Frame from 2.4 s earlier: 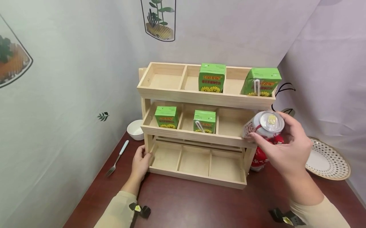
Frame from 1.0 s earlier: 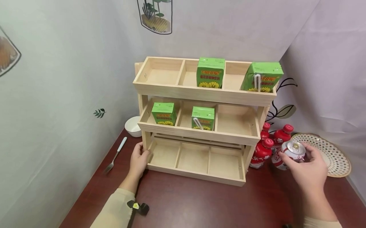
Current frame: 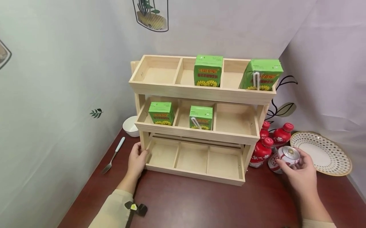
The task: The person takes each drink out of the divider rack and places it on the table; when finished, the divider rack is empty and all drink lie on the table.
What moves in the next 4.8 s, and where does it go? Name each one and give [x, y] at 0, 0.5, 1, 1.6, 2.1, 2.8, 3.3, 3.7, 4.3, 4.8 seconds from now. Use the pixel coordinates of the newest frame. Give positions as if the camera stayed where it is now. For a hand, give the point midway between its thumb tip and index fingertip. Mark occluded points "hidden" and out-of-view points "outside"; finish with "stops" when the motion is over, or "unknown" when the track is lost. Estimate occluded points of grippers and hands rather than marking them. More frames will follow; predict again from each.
green drink carton: [201, 118] [201, 118] [201, 118] [201, 118] [201, 118] [201, 118] [201, 118] [202, 117] [202, 118] [210, 115]
right hand: [288, 156] [288, 158] [292, 158] [298, 155] [285, 156] [231, 133] [209, 120] [201, 118] [201, 118] [213, 115]

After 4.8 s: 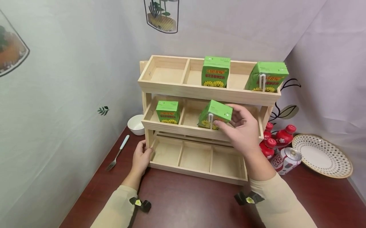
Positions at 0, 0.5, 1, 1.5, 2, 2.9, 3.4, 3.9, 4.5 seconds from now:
green drink carton: [216, 115] [234, 128] [250, 155] [266, 167] [269, 175] [268, 175] [269, 176] [269, 176] [263, 173]
right hand: [219, 115] [239, 126] [255, 152] [270, 165] [272, 173] [271, 174] [270, 177] [271, 177] [285, 167]

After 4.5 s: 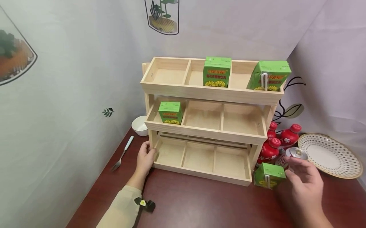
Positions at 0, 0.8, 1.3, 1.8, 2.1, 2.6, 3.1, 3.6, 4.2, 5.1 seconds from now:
green drink carton: [171, 113] [171, 113] [171, 113] [171, 113] [171, 113] [171, 113] [171, 112] [171, 113] [174, 113] [196, 135]
right hand: [290, 167] [252, 147] [216, 138] [194, 129] [189, 123] [176, 115] [171, 111] [171, 115] [174, 112] [199, 133]

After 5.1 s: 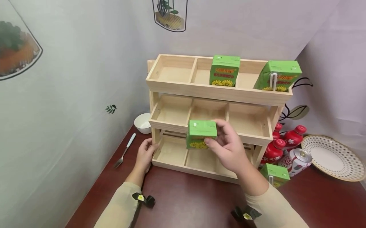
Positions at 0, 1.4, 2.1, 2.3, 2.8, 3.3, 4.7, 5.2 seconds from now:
green drink carton: [201, 134] [244, 193] [264, 202] [270, 205] [287, 206] [301, 196] [301, 185] [303, 185]
right hand: [205, 133] [248, 192] [268, 201] [276, 204] [294, 204] [309, 196] [311, 185] [327, 179]

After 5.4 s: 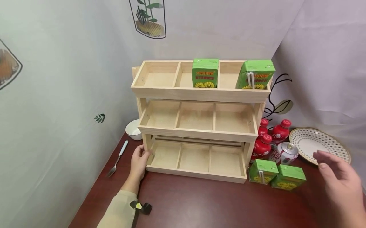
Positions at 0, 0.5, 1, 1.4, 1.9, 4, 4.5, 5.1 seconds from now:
green drink carton: [256, 75] [256, 75] [256, 75] [256, 75] [256, 74] hidden hidden [329, 181]
right hand: [323, 160] [322, 131] [299, 103] [277, 81] [257, 73] unknown

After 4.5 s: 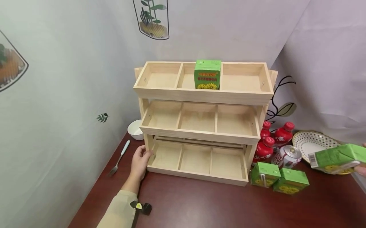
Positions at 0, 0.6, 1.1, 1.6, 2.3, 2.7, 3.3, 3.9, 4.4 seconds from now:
green drink carton: hidden [333, 185] [321, 186] [319, 185] [320, 184] [320, 183] [319, 182] [314, 186] [314, 186]

